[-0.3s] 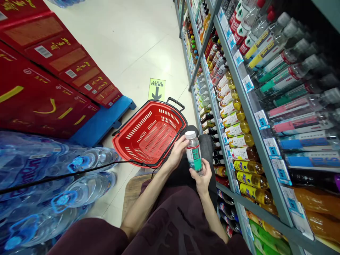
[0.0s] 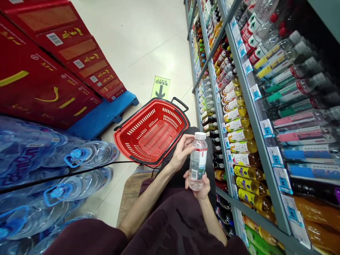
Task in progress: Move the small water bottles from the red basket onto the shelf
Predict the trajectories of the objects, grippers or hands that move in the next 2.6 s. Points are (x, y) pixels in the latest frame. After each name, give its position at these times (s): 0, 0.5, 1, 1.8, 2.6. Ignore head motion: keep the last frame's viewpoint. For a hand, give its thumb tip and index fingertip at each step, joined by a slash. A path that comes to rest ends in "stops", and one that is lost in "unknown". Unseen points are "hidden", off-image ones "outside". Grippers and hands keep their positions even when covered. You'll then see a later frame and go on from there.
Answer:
small water bottle with green label: (198, 161) (198, 163) (199, 161) (212, 160) (286, 111)
left hand: (195, 146)/(194, 139) (196, 152)/(192, 140) (197, 150)/(194, 139) (220, 156)/(214, 145) (293, 104)/(290, 82)
right hand: (204, 174)/(190, 172) (207, 170)/(184, 164) (206, 172)/(188, 173) (205, 164)/(215, 161) (199, 155)/(203, 146)

